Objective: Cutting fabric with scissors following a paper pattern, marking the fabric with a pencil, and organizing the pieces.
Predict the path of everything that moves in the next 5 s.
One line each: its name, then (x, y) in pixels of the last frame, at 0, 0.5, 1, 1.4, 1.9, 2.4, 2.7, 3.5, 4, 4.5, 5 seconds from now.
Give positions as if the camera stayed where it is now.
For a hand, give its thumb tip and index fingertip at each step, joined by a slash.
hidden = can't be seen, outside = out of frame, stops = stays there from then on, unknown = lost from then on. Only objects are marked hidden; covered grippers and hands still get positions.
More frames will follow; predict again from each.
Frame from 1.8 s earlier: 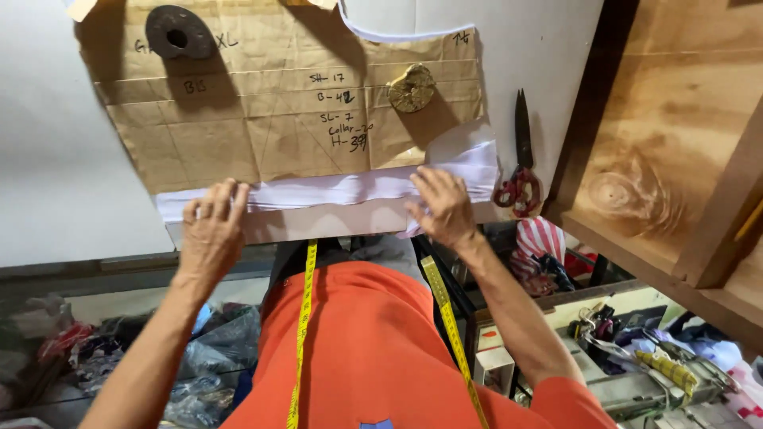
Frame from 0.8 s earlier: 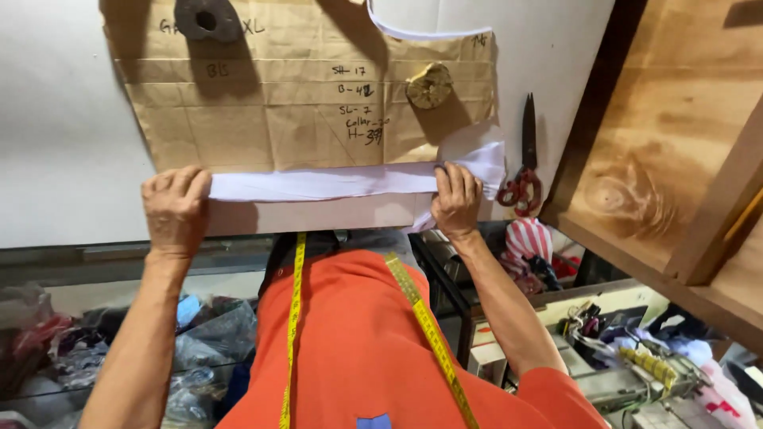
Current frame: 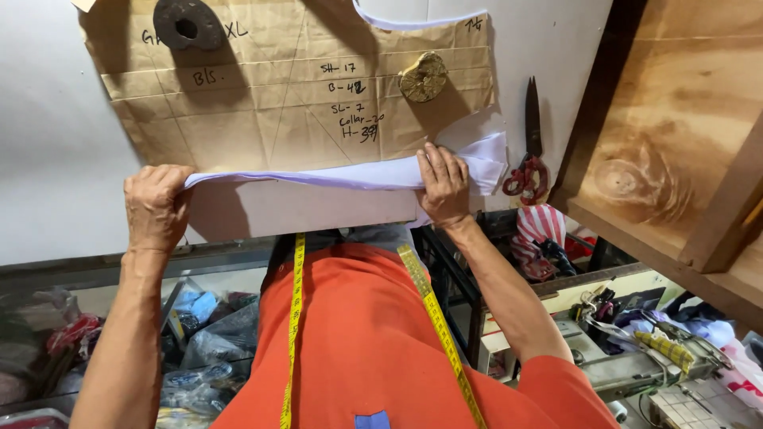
white fabric panel: (340, 178) (321, 159) (329, 154) (330, 155) (313, 153) (288, 158) (312, 154) (304, 156) (286, 152) (318, 150) (342, 152)
brown paper pattern with writing: (292, 95) (293, 83) (288, 76) (294, 76) (288, 69) (277, 71) (280, 71) (265, 70) (277, 72) (290, 65) (292, 66)
left hand: (196, 178)/(194, 180) (182, 179)/(190, 168) (183, 167)/(188, 166) (185, 168)/(187, 164) (162, 172)/(161, 159) (156, 159)/(148, 163) (155, 158)/(148, 162) (244, 189)/(220, 145) (253, 187)/(232, 144) (269, 192)/(240, 147) (321, 168)/(335, 153)
right hand: (421, 173)/(421, 151) (449, 151)/(433, 148) (502, 127)/(505, 110) (352, 203)/(353, 158) (342, 190)/(342, 143) (312, 216)/(308, 168) (257, 210)/(241, 165) (257, 204)/(237, 160) (297, 200)/(285, 153) (348, 182)/(343, 132) (397, 176)/(385, 133)

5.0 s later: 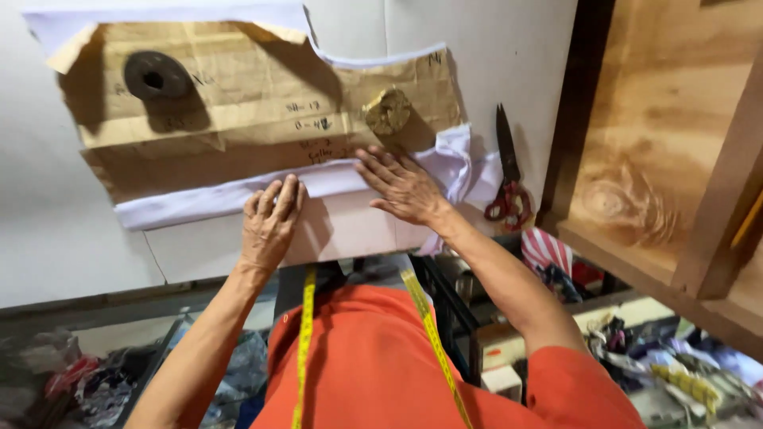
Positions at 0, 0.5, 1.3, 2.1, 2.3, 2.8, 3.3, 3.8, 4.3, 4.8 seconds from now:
white fabric panel: (310, 186) (316, 182) (304, 186) (304, 180) (294, 180) (201, 100) (215, 312) (251, 211) (223, 211) (234, 214)
brown paper pattern with writing: (256, 107) (251, 100) (248, 108) (255, 99) (254, 102) (194, 64) (120, 288) (343, 255) hidden hidden
round brass weight: (387, 111) (385, 114) (403, 28) stops
left hand: (290, 202)/(304, 187) (290, 202)/(309, 185) (289, 201)/(308, 184) (255, 198)/(256, 194) (192, 204)/(199, 203) outside outside/(17, 304) (118, 165)/(117, 162) (341, 178)/(347, 149) (347, 168)/(350, 145)
right hand: (366, 207)/(352, 166) (382, 142)/(375, 96) (347, 211)/(357, 169) (397, 173)/(387, 163) (410, 164)/(397, 154) (445, 111)/(434, 95) (447, 291)/(442, 279) (338, 155)/(361, 140) (375, 158)/(384, 143) (429, 153)/(432, 149)

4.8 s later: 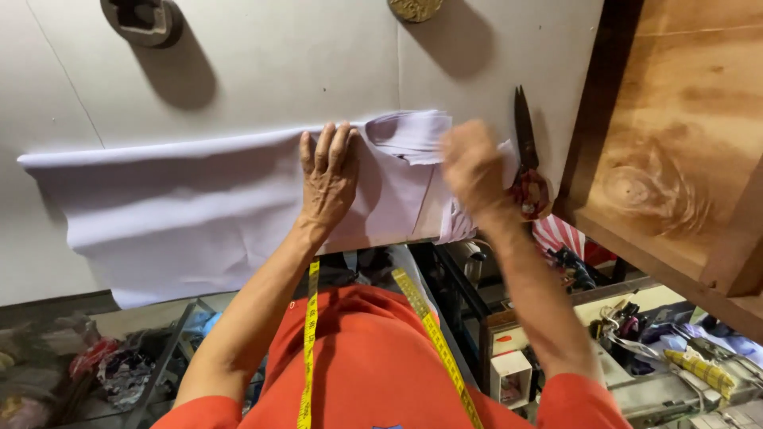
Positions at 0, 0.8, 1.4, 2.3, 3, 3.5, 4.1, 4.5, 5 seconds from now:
white fabric panel: (238, 209) (242, 207) (244, 208) (230, 207) (225, 210) stops
red-handled scissors: (527, 164) (529, 165) (536, 185) (449, 179) (443, 182) (436, 173) (433, 173) (427, 173) (419, 177)
right hand: (441, 140)/(445, 136) (515, 211)/(531, 192) (518, 219)/(530, 196) (460, 224)/(468, 199) (459, 228)/(464, 199) (454, 217)/(455, 187) (457, 217)/(463, 193) (446, 218)/(451, 197) (433, 219)/(443, 199)

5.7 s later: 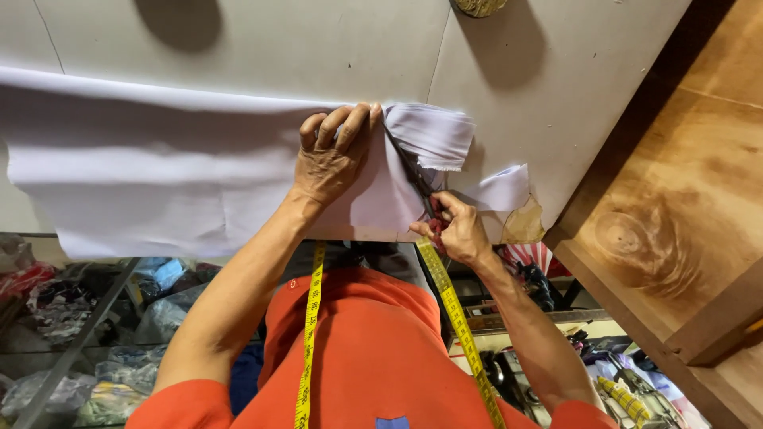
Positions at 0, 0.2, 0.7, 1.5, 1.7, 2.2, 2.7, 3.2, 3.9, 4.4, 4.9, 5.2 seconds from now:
red-handled scissors: (418, 185) (416, 186) (406, 185) (397, 180) (396, 172) (395, 170) (391, 161) (418, 162) (415, 160) (431, 186) stops
left hand: (364, 136)/(377, 111) (363, 135)/(377, 110) (362, 134)/(375, 110) (362, 133)/(375, 108) (363, 134)/(375, 107) (378, 111)/(376, 104) stops
right hand: (411, 229)/(425, 213) (405, 229)/(418, 213) (390, 225)/(407, 215) (377, 218)/(396, 212) (377, 212)/(397, 204) (380, 216)/(396, 203) (377, 202)/(392, 191) (404, 212)/(427, 182) (405, 208)/(430, 178) (439, 239)/(442, 236) (436, 237)/(437, 229) (437, 235)/(436, 230)

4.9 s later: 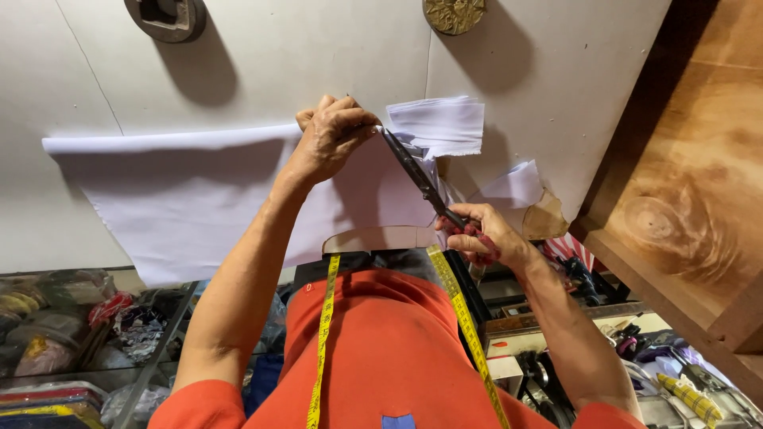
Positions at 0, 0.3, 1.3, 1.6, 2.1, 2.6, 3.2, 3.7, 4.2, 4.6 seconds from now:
white fabric panel: (232, 200) (231, 200) (247, 202) (256, 203) (267, 198) (253, 212) (248, 211) (252, 220) (255, 226) (258, 211)
red-handled scissors: (432, 194) (430, 194) (528, 146) (537, 105) (539, 133) stops
white fabric offcut with trailing strips: (441, 127) (441, 127) (441, 127) (441, 127) (470, 183) (519, 283) hidden hidden hidden hidden
left hand: (377, 131)/(376, 130) (376, 132)/(376, 130) (372, 131)/(372, 110) (300, 158)/(285, 128) (273, 175)/(230, 141) (209, 211)/(138, 208) (169, 251)/(152, 256) (127, 285)/(128, 279) (114, 293)/(110, 284) (125, 276)/(126, 275)
right hand: (442, 241)/(444, 234) (443, 239)/(444, 234) (497, 186)/(528, 173) (520, 156)/(545, 122) (490, 183)/(485, 171) (528, 294)/(530, 286) (371, 263)/(382, 231) (371, 253)/(384, 224) (375, 251)/(383, 229) (387, 236)/(385, 227)

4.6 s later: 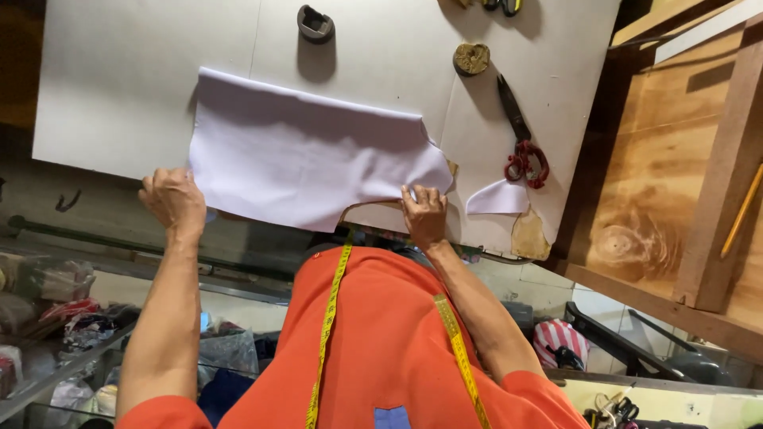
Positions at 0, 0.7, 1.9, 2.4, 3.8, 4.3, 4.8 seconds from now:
white fabric panel: (312, 153) (298, 66) (321, 42) outside (232, 40) (240, 61) (242, 53)
brown paper pattern with writing: (452, 170) (452, 170) (305, 182) (352, 85) outside stops
dark metal weight: (315, 24) (315, 24) (315, 24) (315, 24) (315, 24) outside outside
left hand: (188, 174)/(186, 178) outside outside (199, 23)/(193, 3) (262, 59)/(266, 62) (241, 72)/(252, 76) (333, 40)/(341, 43)
right hand: (402, 202)/(404, 188) (425, 83)/(431, 87) (352, 155)/(377, 126) (434, 16)/(447, 22) (276, 47)/(274, 56) outside (344, 114)/(359, 108)

